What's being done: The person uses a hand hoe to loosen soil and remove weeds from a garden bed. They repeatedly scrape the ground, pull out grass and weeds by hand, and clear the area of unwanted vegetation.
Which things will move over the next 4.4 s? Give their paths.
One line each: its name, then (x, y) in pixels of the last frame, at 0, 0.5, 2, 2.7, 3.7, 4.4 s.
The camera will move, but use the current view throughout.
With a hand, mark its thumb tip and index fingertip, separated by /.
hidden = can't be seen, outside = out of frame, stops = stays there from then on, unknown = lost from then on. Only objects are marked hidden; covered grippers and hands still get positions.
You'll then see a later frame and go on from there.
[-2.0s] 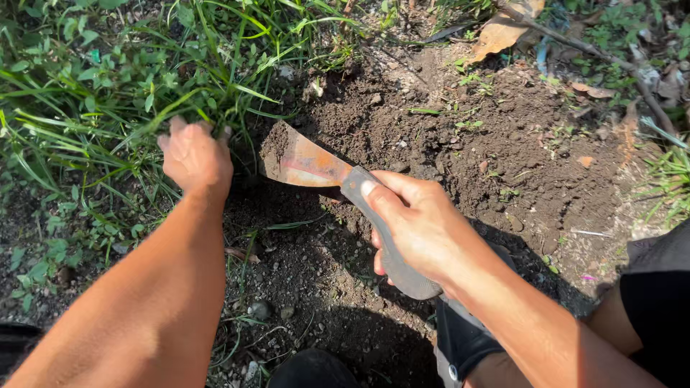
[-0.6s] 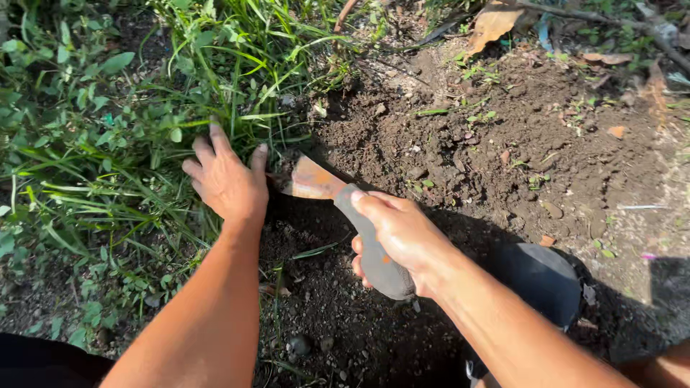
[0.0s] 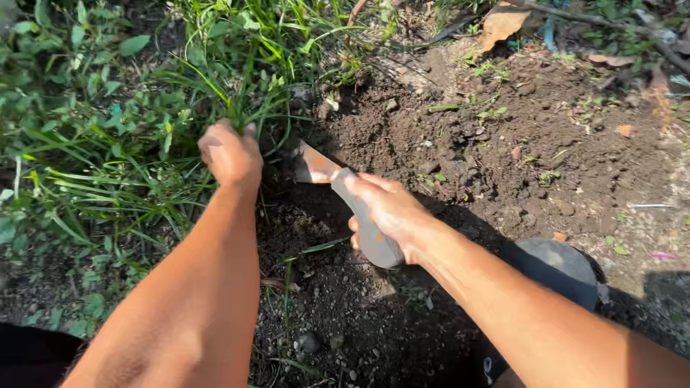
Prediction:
rusty scraper with gray handle: (344, 183) (324, 184) (316, 247) (355, 222) (323, 243) (300, 252)
clump of long green grass: (135, 189) (135, 189) (135, 189) (135, 189) (181, 197) (163, 186)
left hand: (253, 129)/(240, 133) (245, 132)/(234, 147) (237, 178)/(219, 173) (254, 195)/(245, 164) (213, 221)/(172, 215) (192, 207)/(176, 201)
right hand: (348, 184)/(340, 185) (324, 179)/(321, 188) (328, 239)/(321, 251) (349, 220)/(348, 231) (317, 252)/(316, 246) (271, 262)/(290, 238)

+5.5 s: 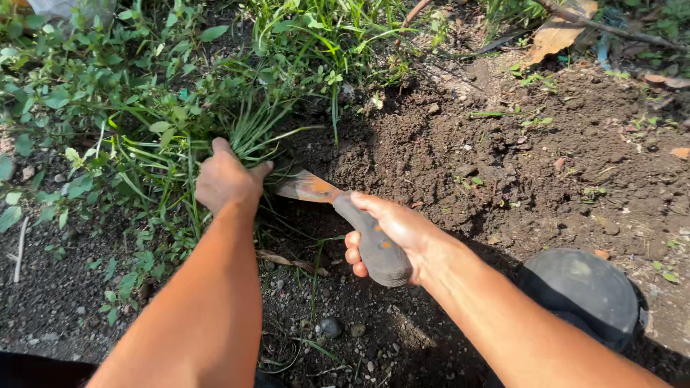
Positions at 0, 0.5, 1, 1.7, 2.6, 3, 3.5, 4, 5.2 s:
rusty scraper with gray handle: (347, 207) (379, 164) (325, 185) (348, 157) (315, 212) (338, 204) (333, 221) (354, 206) (321, 264)
clump of long green grass: (232, 145) (225, 134) (213, 143) (182, 169) (234, 133) (212, 140) (251, 175) (197, 154) (210, 192)
left hand: (273, 165)/(228, 153) (231, 156)/(219, 150) (222, 152)/(212, 162) (184, 198)/(174, 195) (240, 152)/(223, 146) (213, 156)/(202, 150) (267, 190)/(270, 172) (200, 177)/(190, 183) (225, 221)/(219, 218)
right hand: (363, 197)/(348, 211) (378, 158)/(371, 166) (319, 179)/(314, 189) (347, 152)/(344, 163) (295, 202)/(298, 210) (328, 202)/(329, 209) (333, 209)/(329, 215) (349, 207)/(346, 212) (309, 266)/(314, 271)

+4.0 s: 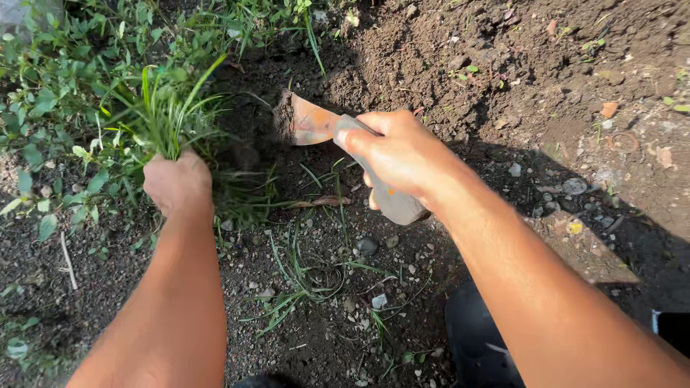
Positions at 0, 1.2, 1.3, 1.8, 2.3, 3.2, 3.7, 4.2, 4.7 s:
rusty scraper with gray handle: (348, 134) (330, 203) (308, 209) (306, 235) (317, 224) (352, 188) (373, 184) (366, 185) (359, 208)
clump of long green grass: (172, 129) (196, 171) (205, 164) (135, 162) (143, 157) (128, 147) (166, 164) stops
left hand: (184, 152)/(177, 162) (226, 192)/(218, 191) (229, 192)/(221, 191) (181, 155)/(181, 154) (180, 148)/(180, 154) (100, 108)/(118, 115) (313, 214)/(254, 206) (298, 224)/(288, 215) (216, 219)/(186, 218)
right hand: (343, 134)/(342, 143) (317, 207)/(325, 212) (302, 207)/(318, 212) (315, 222)/(322, 248) (317, 217)/(323, 227) (350, 181)/(346, 189) (369, 179)/(368, 186) (360, 202)/(368, 209) (359, 237)/(381, 204)

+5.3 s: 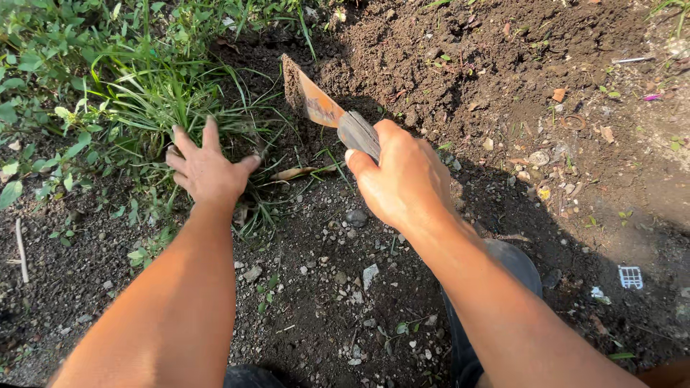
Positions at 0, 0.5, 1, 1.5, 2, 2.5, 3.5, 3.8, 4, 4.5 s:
rusty scraper with gray handle: (354, 129) (362, 144) (387, 100) (324, 159) (364, 132) (407, 129) (397, 154) (396, 164) (409, 160) (412, 147)
dirt-covered round stone: hidden (248, 138) (344, 125) (388, 99) stops
left hand: (254, 167)/(206, 120) (262, 164)/(213, 122) (326, 137)/(287, 97) (178, 146)/(163, 128) (235, 136)/(208, 87) (322, 154)/(317, 144) (323, 133)/(317, 130) (310, 140)/(308, 131) (316, 139)/(308, 130) (333, 132)/(327, 119)
right hand: (352, 155)/(375, 147) (366, 168)/(386, 154) (381, 123)/(403, 119) (322, 175)/(329, 181) (361, 147)/(370, 159) (404, 139)/(414, 159) (406, 140)/(414, 167) (392, 162)/(403, 190) (408, 149)/(410, 180) (422, 140)/(426, 171)

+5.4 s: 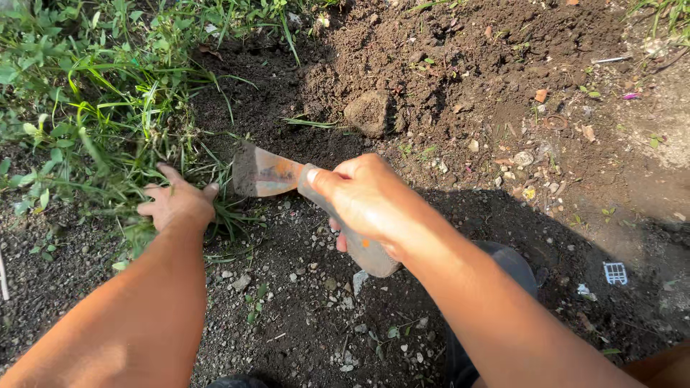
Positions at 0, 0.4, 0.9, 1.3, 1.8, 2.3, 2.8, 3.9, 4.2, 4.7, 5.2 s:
rusty scraper with gray handle: (310, 182) (302, 189) (300, 201) (275, 209) (251, 208) (275, 215) (257, 236) (275, 198) (283, 177) (262, 182) (340, 164)
clump of long green grass: (146, 151) (120, 111) (153, 126) (153, 126) (153, 126) (153, 126) (153, 126) (148, 116) (145, 122) (155, 108) (160, 133)
left hand: (212, 190)/(160, 171) (104, 88)/(86, 90) (214, 201)/(167, 187) (196, 186)/(191, 178) (172, 207)/(138, 206) (178, 201)/(164, 208) (159, 163)/(138, 166) (197, 163)/(145, 157) (167, 149)/(151, 152) (143, 120)/(135, 128) (251, 186)/(247, 171)
right hand: (312, 175)/(320, 203) (296, 182)/(307, 210) (301, 189)/(311, 218) (267, 198)/(278, 223) (251, 199)/(272, 223) (262, 202)/(279, 229) (263, 220)/(271, 244) (275, 186)/(279, 217) (278, 161)/(288, 196) (261, 164)/(268, 196) (340, 151)/(345, 174)

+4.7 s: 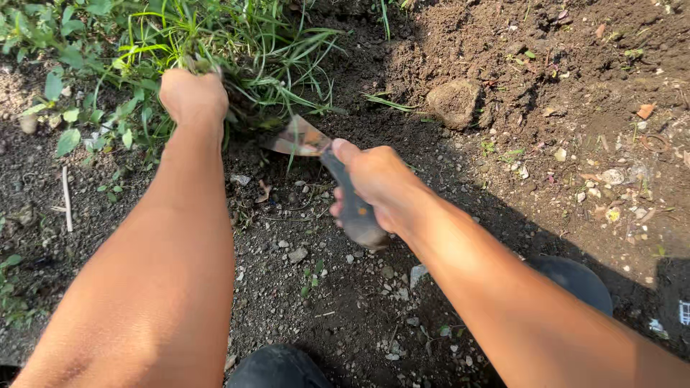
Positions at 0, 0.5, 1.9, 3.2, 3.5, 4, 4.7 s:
rusty scraper with gray handle: (335, 161) (426, 155) (315, 116) (318, 96) (330, 80) (316, 104) (285, 80)
clump of long green grass: (226, 65) (229, 93) (240, 55) (226, 31) (219, 34) (218, 28) (219, 22)
left hand: (210, 76)/(199, 83) (309, 161)/(306, 146) (268, 94)/(214, 51) (239, 60)/(222, 71) (237, 54)/(218, 69) (227, 46)/(208, 57) (237, 40)/(218, 43)
right hand: (339, 141)/(337, 176) (433, 141)/(425, 165) (315, 94)/(321, 133) (327, 94)/(315, 123) (322, 55)/(315, 95) (327, 88)/(304, 111) (289, 67)/(288, 99)

